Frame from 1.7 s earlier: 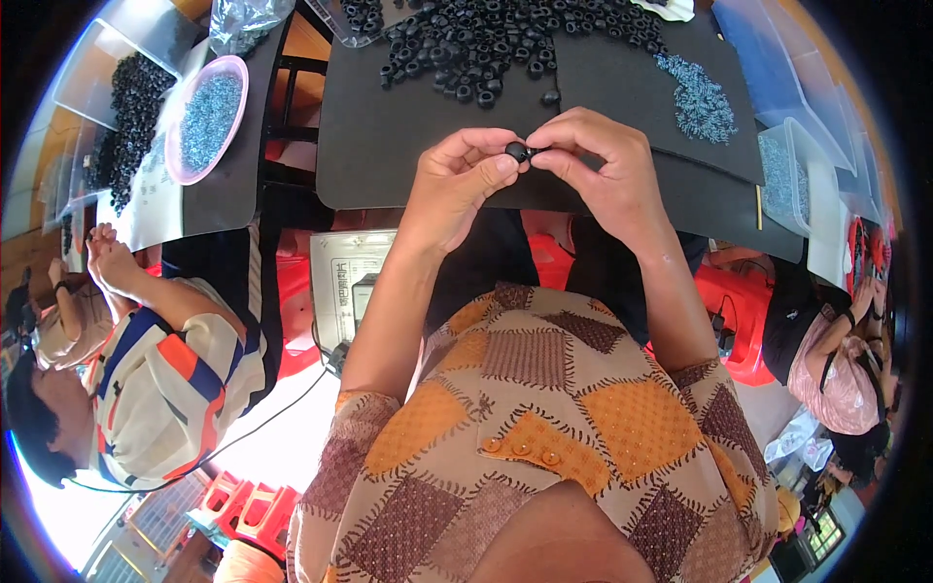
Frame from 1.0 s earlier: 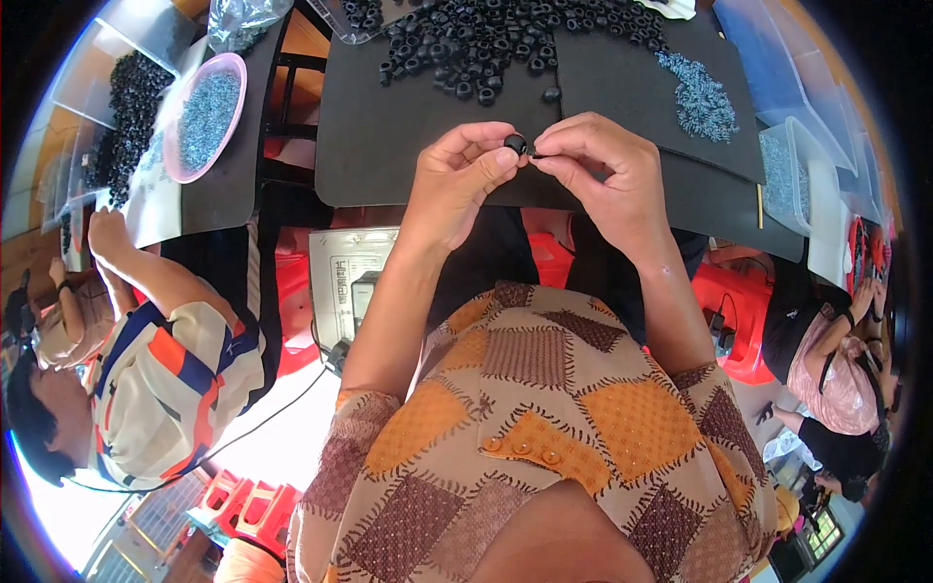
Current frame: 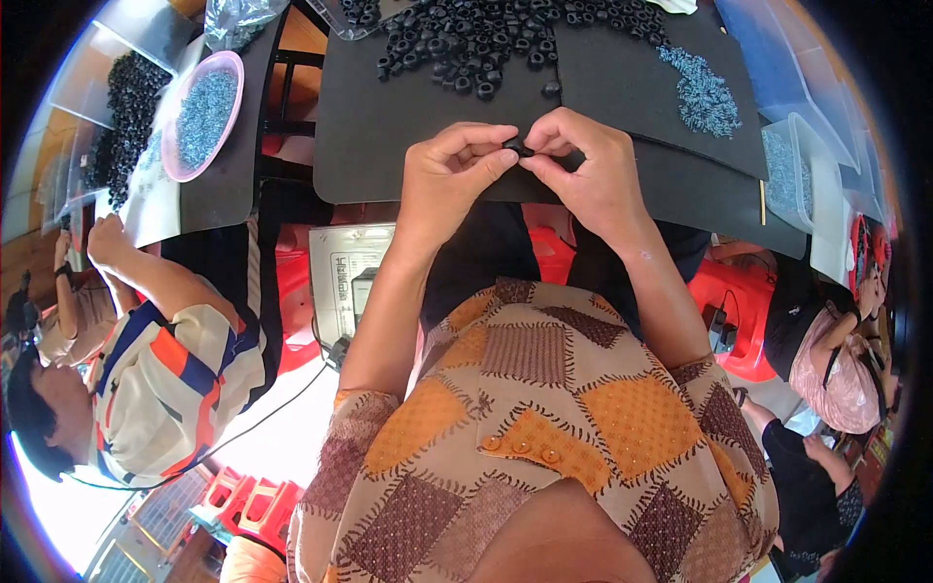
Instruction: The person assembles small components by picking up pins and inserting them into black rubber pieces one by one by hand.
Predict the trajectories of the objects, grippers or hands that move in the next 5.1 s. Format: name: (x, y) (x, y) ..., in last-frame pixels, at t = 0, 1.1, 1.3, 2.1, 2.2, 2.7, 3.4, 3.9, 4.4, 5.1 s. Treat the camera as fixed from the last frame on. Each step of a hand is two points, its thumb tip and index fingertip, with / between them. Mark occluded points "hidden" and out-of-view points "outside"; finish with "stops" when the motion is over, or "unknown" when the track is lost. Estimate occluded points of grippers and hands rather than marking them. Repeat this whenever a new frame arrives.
black rubber piece: (515, 147) (508, 146) (511, 144) hidden hidden hidden (520, 160) (574, 142) hidden hidden
left hand: (512, 159)/(511, 131) (503, 154)/(504, 133) (508, 154)/(507, 131) (508, 161)/(507, 142) (510, 161)/(508, 142) (512, 162)/(509, 144) (504, 156)/(513, 151) (511, 166)/(521, 160) (514, 161)/(523, 147) (507, 150)/(521, 162)
right hand: (528, 160)/(540, 141) (514, 156)/(525, 141) (514, 151)/(525, 142) (528, 116)/(542, 153) (505, 116)/(524, 150) (536, 105)/(548, 142) (518, 176)/(505, 141) (574, 160)/(572, 133) (767, 34)/(772, 24) (607, 50)/(607, 35)

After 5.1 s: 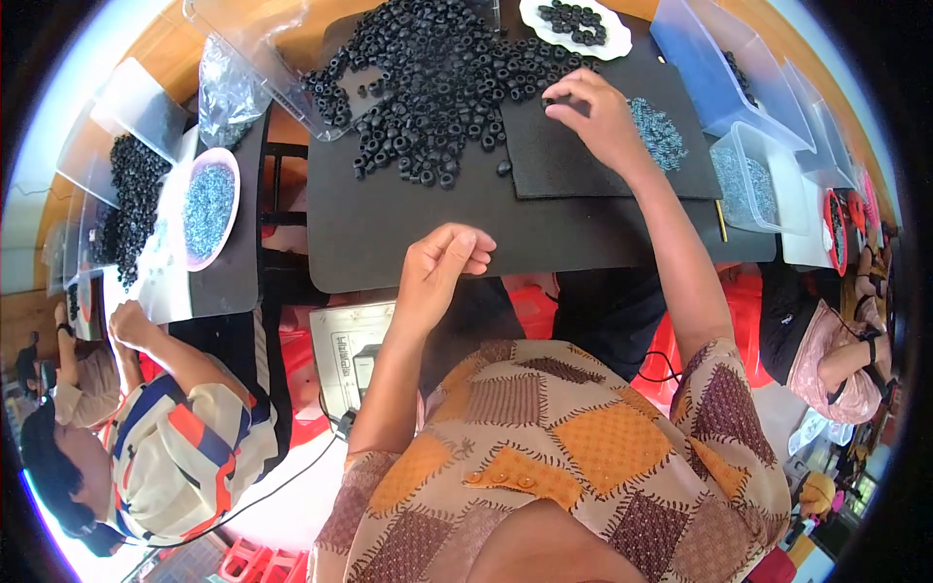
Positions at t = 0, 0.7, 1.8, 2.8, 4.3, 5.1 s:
black rubber piece: (550, 102) (473, 222) (471, 221) (469, 222) (470, 233) (397, 226)
small blue pin: hidden hidden hidden (586, 151) (469, 235) (397, 227)
left hand: (471, 232)/(487, 239) (463, 229)/(466, 211) (459, 229)/(465, 209) (458, 230)/(464, 210) (467, 248)/(462, 220) (389, 241)/(385, 216)
right hand: (555, 114)/(553, 100) (606, 121)/(603, 109) (601, 126)/(598, 120) (593, 154)/(589, 131) (483, 238)/(480, 231) (423, 177)/(423, 167)

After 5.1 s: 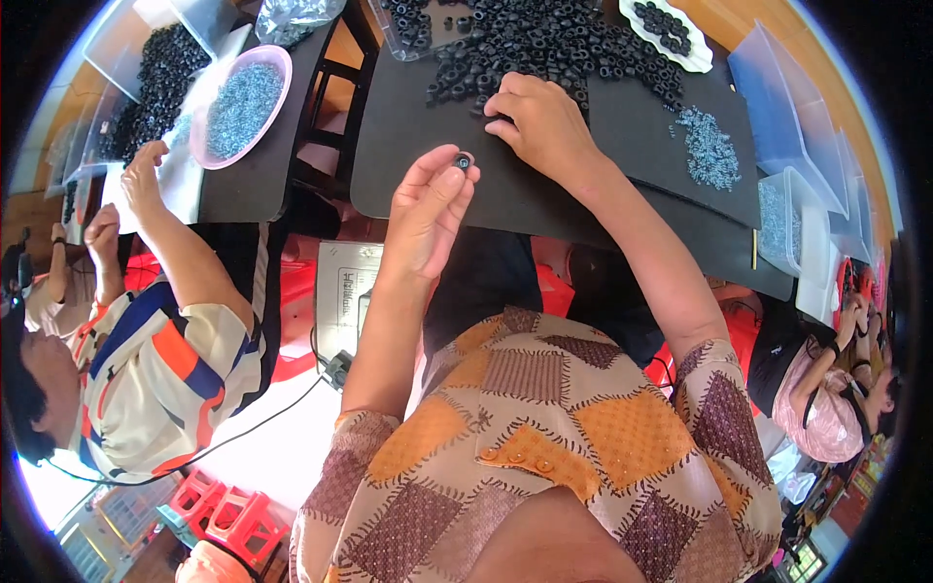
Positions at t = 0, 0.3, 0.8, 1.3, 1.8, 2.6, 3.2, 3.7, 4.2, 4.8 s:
black rubber piece: (464, 162) (475, 163) (531, 174) (534, 180) (533, 176) (541, 180) (542, 184) (530, 181) stops
small blue pin: (464, 163) (476, 163) (532, 174) (532, 181) (534, 175) hidden hidden hidden hidden hidden
small black rubber insert: (487, 120) (518, 117) (554, 174) (552, 184) (568, 177) (559, 183) (554, 186) hidden hidden hidden
left hand: (452, 175)/(451, 150) (466, 177)/(466, 150) (526, 190)/(522, 157) (534, 197)/(529, 168) (532, 191)/(523, 163) (536, 194)/(534, 170) (537, 196)/(537, 172) (526, 190)/(527, 169) (518, 189)/(521, 171) (521, 191)/(527, 175)
right hand: (494, 123)/(497, 114) (518, 129)/(525, 118) (559, 182)/(559, 169) (559, 193)/(561, 175) (566, 189)/(567, 171) (569, 190)/(567, 181) (559, 195)/(559, 186) (541, 191)/(543, 184) (535, 188)/(538, 166) (536, 189)/(537, 168)

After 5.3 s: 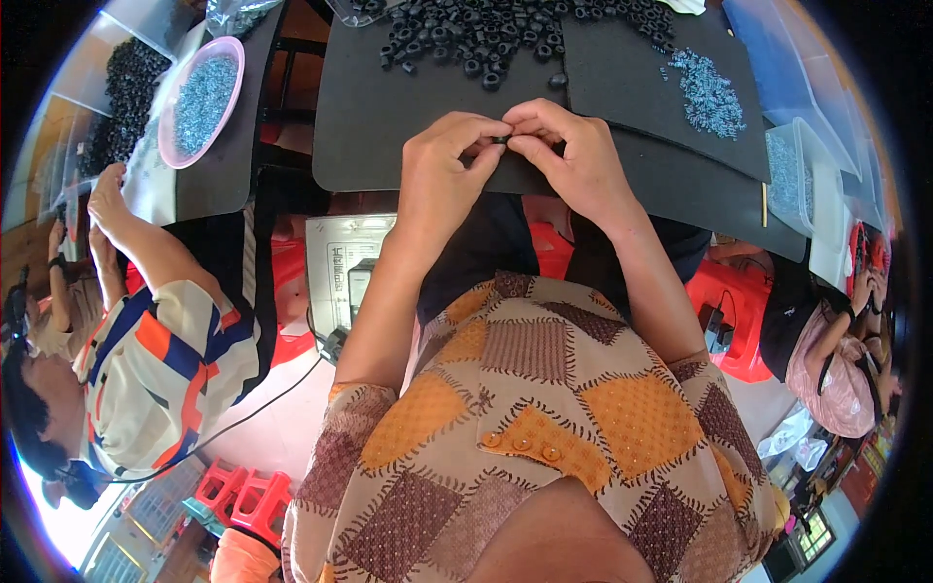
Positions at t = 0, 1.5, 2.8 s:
right hand: (514, 143)/(513, 125) (561, 84)/(572, 128) (537, 120)/(531, 100)

